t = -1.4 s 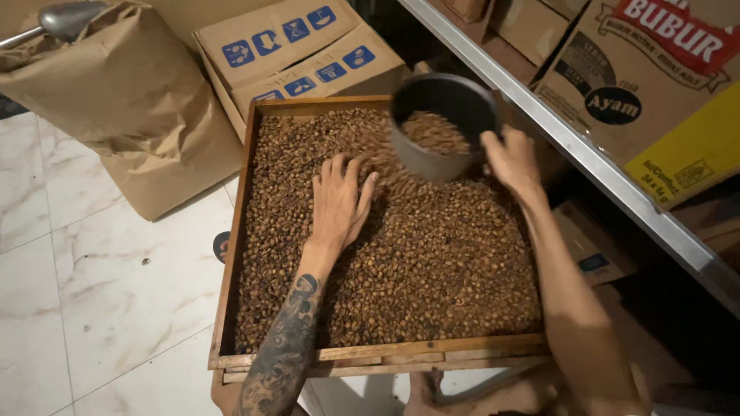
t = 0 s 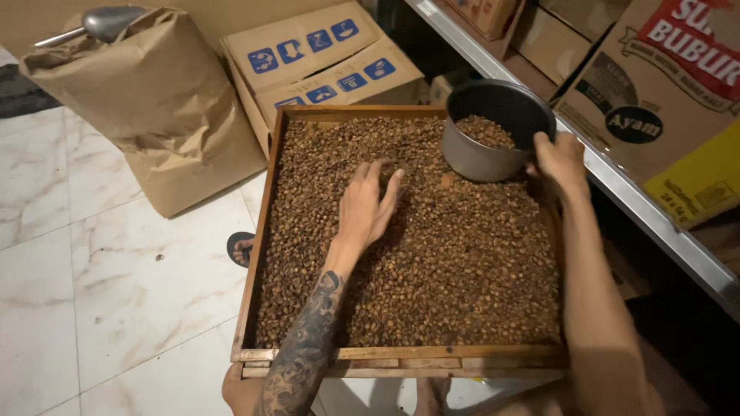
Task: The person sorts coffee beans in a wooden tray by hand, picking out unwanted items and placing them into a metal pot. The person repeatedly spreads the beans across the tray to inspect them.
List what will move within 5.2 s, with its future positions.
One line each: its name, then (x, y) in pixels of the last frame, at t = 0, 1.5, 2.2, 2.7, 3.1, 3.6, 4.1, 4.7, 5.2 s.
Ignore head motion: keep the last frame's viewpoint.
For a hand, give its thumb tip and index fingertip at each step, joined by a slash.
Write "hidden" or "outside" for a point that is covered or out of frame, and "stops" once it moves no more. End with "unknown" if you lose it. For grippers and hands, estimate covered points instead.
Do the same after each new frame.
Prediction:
metal pot: (497, 129) (349, 111) (349, 114) (404, 99) (479, 113) (477, 126) stops
pile of coffee beans: (410, 243) (410, 265) (420, 256) (417, 250) (420, 238) (399, 236) (414, 238) (409, 246) (402, 245)
left hand: (403, 172)/(385, 163) (297, 152)/(308, 165) (297, 155)/(306, 164) (345, 131)/(351, 139) (434, 119)/(426, 122) (435, 123)/(421, 143) (487, 289)/(490, 244) (382, 212)/(383, 204) (376, 203)/(371, 199)
right hand: (530, 138)/(535, 150) (407, 129)/(390, 132) (485, 142)/(468, 150) (426, 215)/(416, 221) (441, 234)/(439, 232) (460, 193)/(472, 198) (466, 185)/(465, 184) (431, 255)/(437, 210) (428, 291)/(422, 283)

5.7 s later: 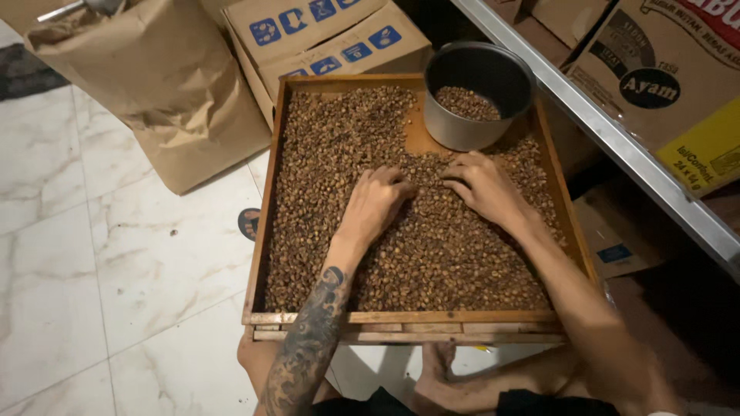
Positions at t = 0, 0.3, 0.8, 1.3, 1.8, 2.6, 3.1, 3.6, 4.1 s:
left hand: (410, 192)/(411, 195) (403, 179)/(401, 176) (409, 191)/(400, 184) (405, 201)/(396, 199) (379, 159)/(385, 179) (402, 176)/(399, 185) (468, 222)/(461, 211) (402, 171)/(363, 146) (458, 194)/(424, 159)
right hand: (447, 184)/(442, 174) (465, 165)/(466, 157) (428, 186)/(423, 176) (458, 161)/(454, 165) (458, 174)/(450, 175) (465, 186)/(458, 188) (454, 160)/(424, 190) (540, 46)/(538, 62) (520, 105)/(506, 124)

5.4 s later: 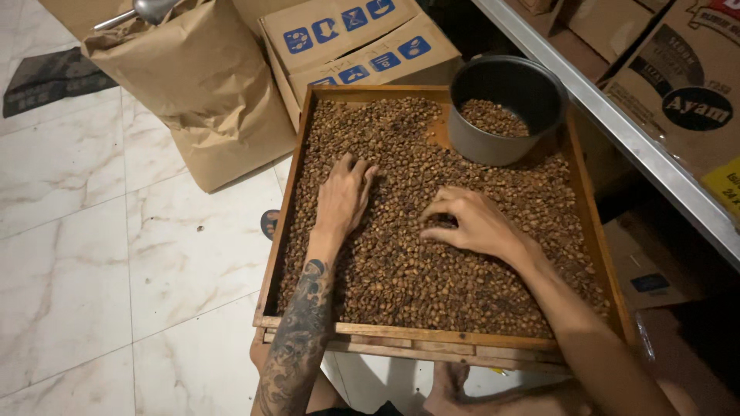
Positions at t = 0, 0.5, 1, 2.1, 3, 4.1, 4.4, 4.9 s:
left hand: (375, 170)/(367, 172) (362, 161)/(366, 167) (386, 180)/(385, 176) (387, 190)/(376, 192) (410, 216)/(403, 204) (409, 205)/(404, 203) (375, 178)/(388, 190) (432, 249)/(435, 234)
right hand: (423, 231)/(424, 217) (471, 175)/(452, 177) (423, 208)/(422, 201) (481, 162)/(474, 167) (490, 153)/(481, 160) (443, 216)/(449, 225) (444, 255)/(445, 247) (448, 222)/(446, 217)

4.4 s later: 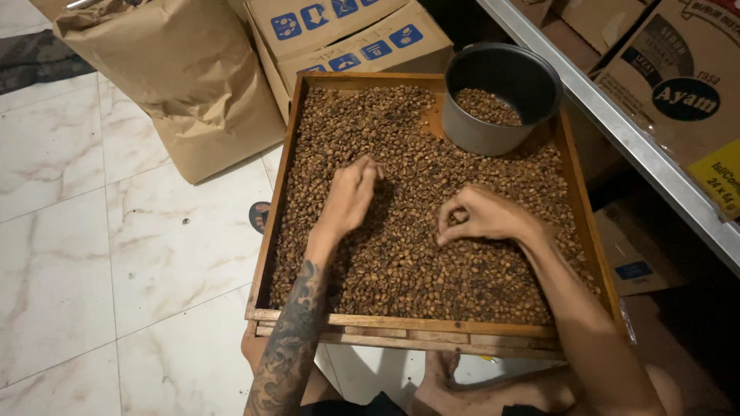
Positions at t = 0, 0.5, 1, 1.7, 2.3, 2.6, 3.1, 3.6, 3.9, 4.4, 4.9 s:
left hand: (372, 167)/(385, 180) (430, 239)/(433, 225) (393, 174)/(396, 189) (423, 181)/(423, 163) (416, 169)/(392, 153) (523, 315)/(535, 298) (470, 222)/(471, 186) (366, 167)/(365, 148) (352, 147)/(354, 140) (350, 154)/(352, 151) (360, 164)/(361, 161)
right hand: (442, 246)/(443, 238) (446, 212)/(444, 207) (462, 177)/(460, 185) (494, 132)/(476, 148) (507, 89)/(514, 56) (544, 97)/(542, 62) (542, 100)/(536, 69) (428, 309)/(414, 230) (357, 290)/(324, 266) (412, 187)/(411, 159) (454, 247)/(457, 214)

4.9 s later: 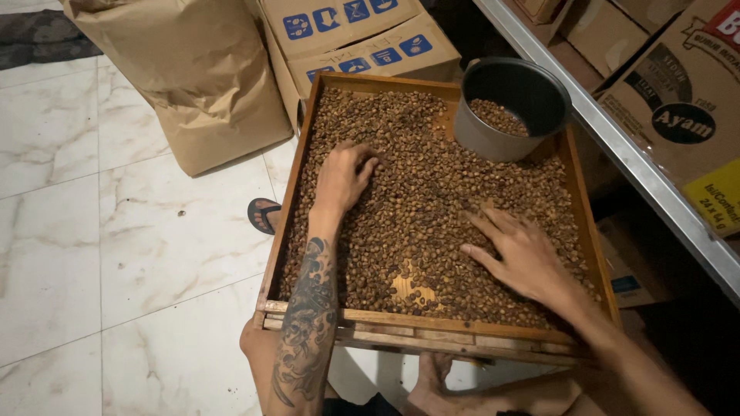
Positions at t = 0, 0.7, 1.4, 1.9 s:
left hand: (376, 163)/(376, 160) (409, 178)/(404, 165) (382, 149)/(392, 151) (393, 160)/(395, 160)
right hand: (464, 248)/(467, 217) (444, 191)/(441, 186) (421, 188)/(414, 176) (449, 179)/(447, 170)

